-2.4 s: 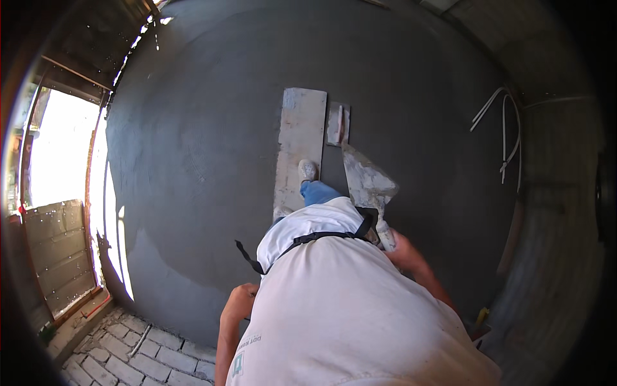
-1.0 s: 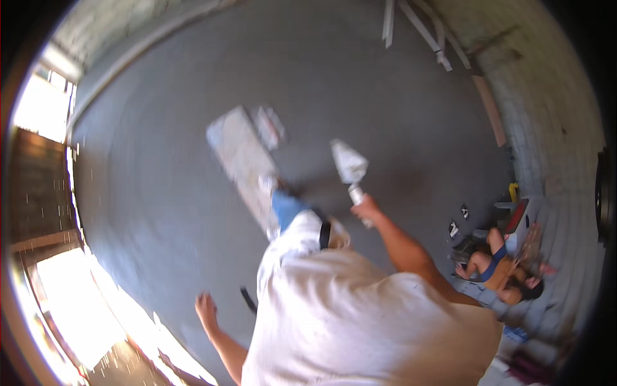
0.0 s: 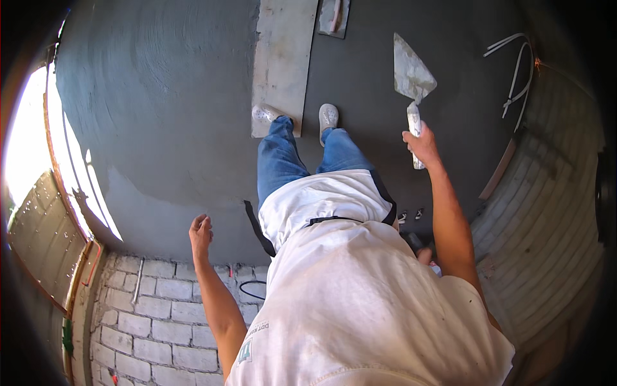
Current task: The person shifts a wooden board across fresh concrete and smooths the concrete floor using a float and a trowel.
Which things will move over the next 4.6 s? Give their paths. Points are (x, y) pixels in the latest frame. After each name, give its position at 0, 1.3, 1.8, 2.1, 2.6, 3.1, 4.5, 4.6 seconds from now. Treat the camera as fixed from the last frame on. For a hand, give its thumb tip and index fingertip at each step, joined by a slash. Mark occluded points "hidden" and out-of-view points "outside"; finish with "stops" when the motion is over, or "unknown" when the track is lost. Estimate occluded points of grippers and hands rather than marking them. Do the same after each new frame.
long pale wooden board: (282, 53) (282, 53) (282, 53) (299, 102) (303, 110) (315, 91) (304, 129) (308, 129)
pointed trowel with white handle: (415, 96) (346, 82) (345, 108) (340, 111) (356, 63) (353, 36) (332, 141) (333, 137)
left hand: (207, 218)/(206, 216) (318, 149)/(318, 152) (303, 132)/(302, 136) (305, 135)/(306, 139) (316, 163)/(316, 166) (310, 159)/(314, 155) (296, 223)/(296, 226) (313, 199)/(310, 201)
right hand: (404, 133)/(411, 132) (347, 108)/(349, 104) (345, 131)/(347, 127) (342, 135)/(344, 131) (346, 86)/(351, 75) (344, 48)/(344, 47) (335, 165)/(336, 155) (337, 163)/(338, 152)

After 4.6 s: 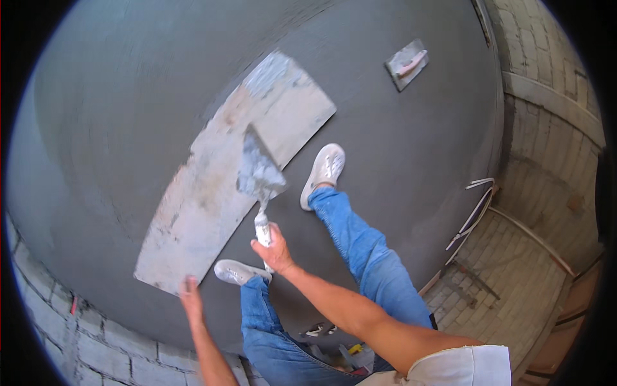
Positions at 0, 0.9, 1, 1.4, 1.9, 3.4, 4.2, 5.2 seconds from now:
long pale wooden board: (227, 172) (205, 170) stops
pointed trowel with white handle: (263, 198) (259, 3) (255, 1) (290, 0) outside outside outside outside
rectangular float with pink handle: (408, 65) (408, 65) (408, 65) (408, 65) (398, 65) (394, 13) outside (404, 47)
left hand: (192, 277)/(188, 276) (227, 31)/(206, 50) (223, 14)/(198, 27) outside outside outside outside outside
right hand: (252, 242)/(259, 225) (429, 140)/(428, 131) (431, 152)/(428, 150) (394, 108)/(402, 101) (403, 64)/(412, 69) (403, 8)/(400, 11) outside (411, 46)/(406, 49)

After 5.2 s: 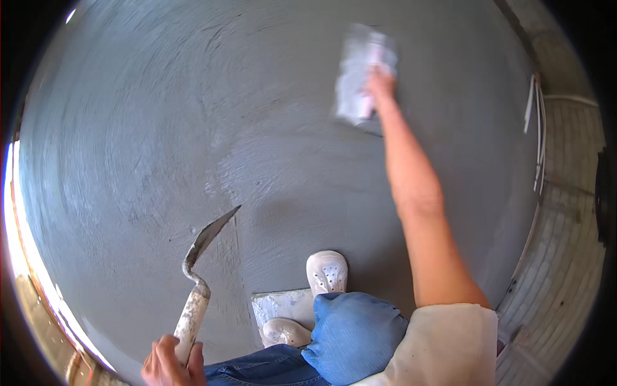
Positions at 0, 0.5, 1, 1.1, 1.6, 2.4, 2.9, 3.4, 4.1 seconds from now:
pointed trowel with white handle: (192, 270) (216, 269) (201, 263) (208, 257) (213, 275) (137, 255) (159, 255) (153, 243) (171, 213)
rectangular float with pink handle: (365, 77) (413, 142) (310, 27) (250, 40) (339, 60) (255, 172) (277, 196) (335, 208) (437, 158)
left hand: (200, 347)/(176, 340) (210, 336)/(186, 326) (210, 342)/(183, 337) (215, 338)/(188, 330) (222, 351)/(195, 347) (150, 328)/(123, 320) (160, 315)/(132, 305) (152, 311)/(126, 300) (159, 292)/(132, 275)
right hand: (371, 66)/(369, 71) (422, 137)/(419, 139) (309, 12)/(307, 14) (241, 24)/(244, 23) (343, 46)/(337, 50) (260, 169)/(255, 156) (285, 189)/(279, 175) (341, 206)/(340, 189) (440, 152)/(434, 150)

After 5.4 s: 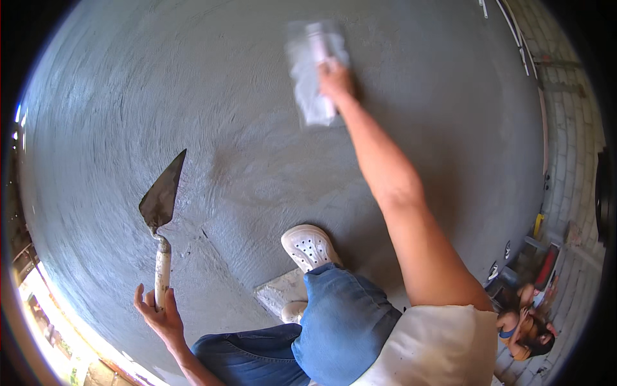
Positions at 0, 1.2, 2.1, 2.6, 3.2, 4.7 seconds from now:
pointed trowel with white handle: (157, 228) (157, 236) (157, 236) (158, 232) (213, 237) (169, 277)
rectangular float with pink handle: (319, 73) (406, 74) (399, 60) (365, 132) (347, 198) (283, 138)
left hand: (167, 293)/(141, 284) (164, 297)/(140, 289) (170, 303)/(140, 297) (174, 299)/(144, 291) (209, 332)/(185, 335) (188, 350)/(164, 351)
right hand: (320, 66)/(326, 69) (419, 62)/(413, 64) (404, 50)/(403, 55) (380, 135)/(379, 127) (360, 214)/(361, 201) (280, 138)/(282, 125)

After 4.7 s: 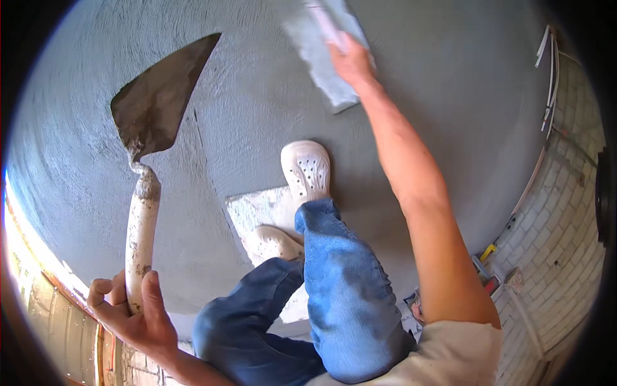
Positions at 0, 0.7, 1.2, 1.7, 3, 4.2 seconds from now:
pointed trowel with white handle: (140, 154) (151, 235) (164, 272) (163, 261) (213, 229) (218, 226)
rectangular float with pink handle: (330, 46) (366, 134) (358, 134) (389, 139) (385, 24) (357, 19)
left hand: (144, 275)/(110, 275) (183, 323)/(156, 317) (213, 384)/(157, 384) (185, 349)/(149, 348) (210, 289)/(183, 280) (211, 284)/(181, 269)
right hand: (329, 44)/(333, 34) (364, 146)/(373, 135) (359, 143)/(363, 130) (392, 143)/(396, 134) (399, 10)/(395, 8) (364, 4)/(364, 8)

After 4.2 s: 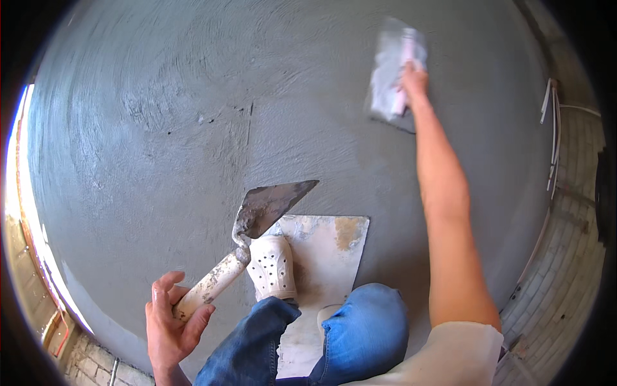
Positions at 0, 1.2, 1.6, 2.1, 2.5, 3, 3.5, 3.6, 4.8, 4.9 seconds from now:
pointed trowel with white handle: (243, 234) (231, 241) (232, 241) (223, 249) (223, 259) (219, 267) (218, 267) (216, 267) (205, 268) (205, 266)
rectangular float with pink handle: (398, 74) (353, 45) (348, 93) (300, 110) (268, 151) (259, 172) (247, 172) (277, 155) (259, 157) (268, 116)
left hand: (211, 307)/(176, 274) (205, 313)/(171, 283) (208, 317)/(177, 285) (206, 311)/(180, 279) (208, 318)/(189, 285) (209, 318)/(192, 286) (207, 318)/(191, 286) (205, 319)/(188, 287) (199, 319)/(180, 289) (202, 319)/(183, 290)
right hand: (407, 60)/(404, 65) (360, 29)/(357, 35) (355, 86)/(354, 81) (307, 101)/(305, 92) (276, 147)/(267, 138) (270, 169)/(257, 159) (255, 170)/(250, 165) (289, 152)/(280, 143) (269, 155)/(268, 145) (274, 106)/(277, 105)

